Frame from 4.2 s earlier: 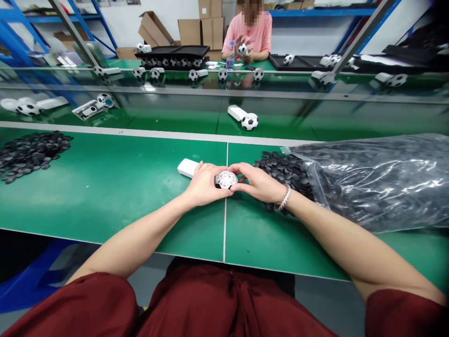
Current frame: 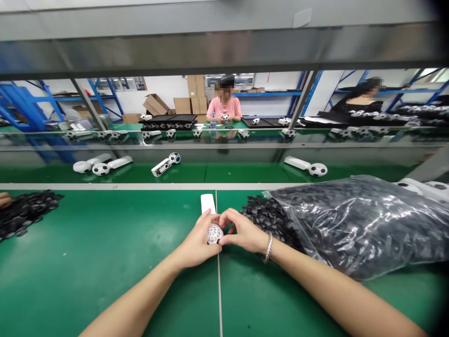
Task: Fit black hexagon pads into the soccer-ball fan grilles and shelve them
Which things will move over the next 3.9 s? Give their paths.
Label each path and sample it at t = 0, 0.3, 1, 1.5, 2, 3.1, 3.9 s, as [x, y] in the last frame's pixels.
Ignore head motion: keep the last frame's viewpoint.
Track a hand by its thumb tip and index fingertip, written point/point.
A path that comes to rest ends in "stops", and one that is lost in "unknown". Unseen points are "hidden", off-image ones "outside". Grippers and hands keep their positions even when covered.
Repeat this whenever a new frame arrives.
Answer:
black hexagon pad: hidden hidden hidden hidden [235, 225] [219, 228] [220, 225]
left hand: [217, 247]/[222, 221] [217, 248]/[222, 219] [216, 249]/[223, 220] [214, 250]/[220, 221] [215, 250]/[215, 220] [219, 230]/[217, 230] [219, 232]/[217, 229]
right hand: [218, 245]/[221, 228] [225, 237]/[229, 226] [244, 223]/[242, 225] [243, 221]/[240, 223] [234, 223]/[233, 225] [221, 231]/[216, 229] [224, 224]/[224, 226]

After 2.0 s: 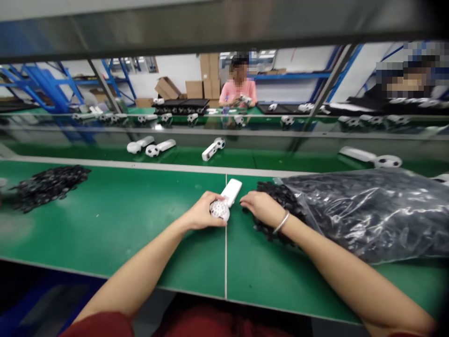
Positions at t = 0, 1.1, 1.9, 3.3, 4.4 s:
white soccer-ball handheld fan: [224, 201] [228, 203] [227, 203] [228, 202] [230, 166]
black hexagon pad: [244, 208] [229, 208] [230, 205] [225, 214] hidden
left hand: [224, 227]/[225, 202] [229, 210]/[227, 210] [229, 212]/[227, 210] [226, 220]/[224, 203] [181, 168]/[179, 157]
right hand: [243, 206]/[242, 208] [231, 210]/[226, 209] [234, 204]/[234, 207] [227, 215]/[228, 216] [213, 165]/[218, 163]

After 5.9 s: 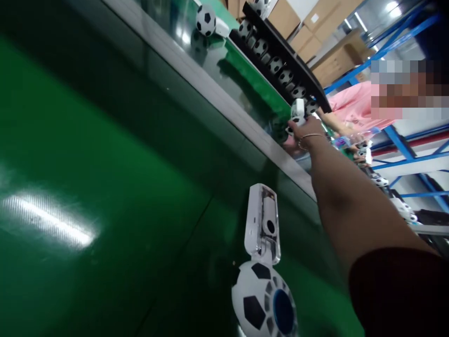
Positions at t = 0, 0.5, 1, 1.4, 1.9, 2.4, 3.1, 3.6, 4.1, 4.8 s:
white soccer-ball handheld fan: hidden [282, 125] [286, 193] [284, 282] [259, 265] [224, 280] [222, 274] [217, 280] [213, 281] [208, 290]

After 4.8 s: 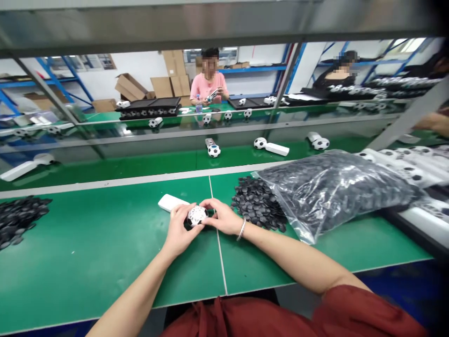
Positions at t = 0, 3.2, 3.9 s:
white soccer-ball handheld fan: [187, 212] [277, 144] [277, 144]
left hand: [201, 223]/[197, 206] [195, 233]/[191, 208] [189, 221]/[182, 209]
right hand: [202, 223]/[200, 209] [262, 233]/[260, 216] [251, 217]/[243, 215]

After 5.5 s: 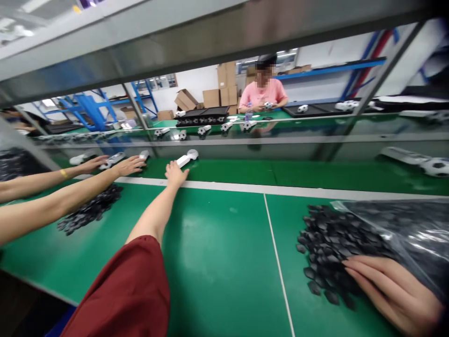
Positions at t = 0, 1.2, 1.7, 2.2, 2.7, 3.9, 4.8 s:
white soccer-ball handheld fan: [184, 160] [240, 223] [252, 230] [236, 227] [249, 233] [252, 236] [245, 229]
black hexagon pad: hidden hidden hidden hidden [278, 261] [280, 260] [263, 257]
left hand: [188, 170]/[176, 161] [249, 269]/[245, 224] [267, 256]/[267, 222] [269, 253]/[265, 225] [275, 264]/[267, 229] [276, 263]/[270, 232] [252, 244]/[274, 233]
right hand: [354, 273]/[344, 266] [303, 250]/[304, 253] [303, 242]/[295, 240] [286, 252]/[283, 252] [283, 261]/[281, 263] [286, 253]/[283, 241] [302, 273]/[305, 274]

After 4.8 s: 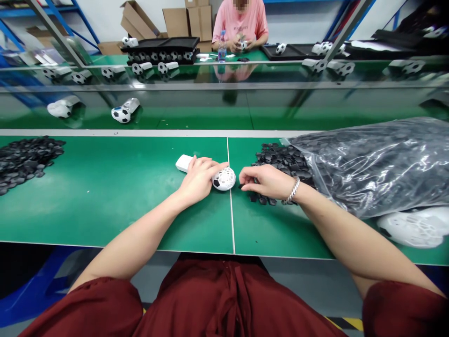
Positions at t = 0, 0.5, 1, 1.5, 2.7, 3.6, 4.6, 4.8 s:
black hexagon pad: [241, 186] [229, 186] [229, 184] [228, 185] [227, 185] [215, 187] stops
black hexagon pad: hidden hidden hidden hidden hidden [245, 176] [230, 187] [228, 184]
left hand: [208, 176]/[227, 165] [232, 193]/[227, 165] [229, 188]/[227, 166] [230, 189]/[226, 167] [230, 193]/[227, 166] [220, 191]/[233, 171] [227, 192]/[231, 170] [228, 188]/[231, 171]
right hand: [244, 188]/[245, 188] [232, 186]/[228, 188] [230, 185]/[227, 171] [229, 184]/[227, 169] [240, 171]/[242, 167] [242, 171]/[241, 172] [232, 184]/[232, 185] [230, 183]/[231, 184]

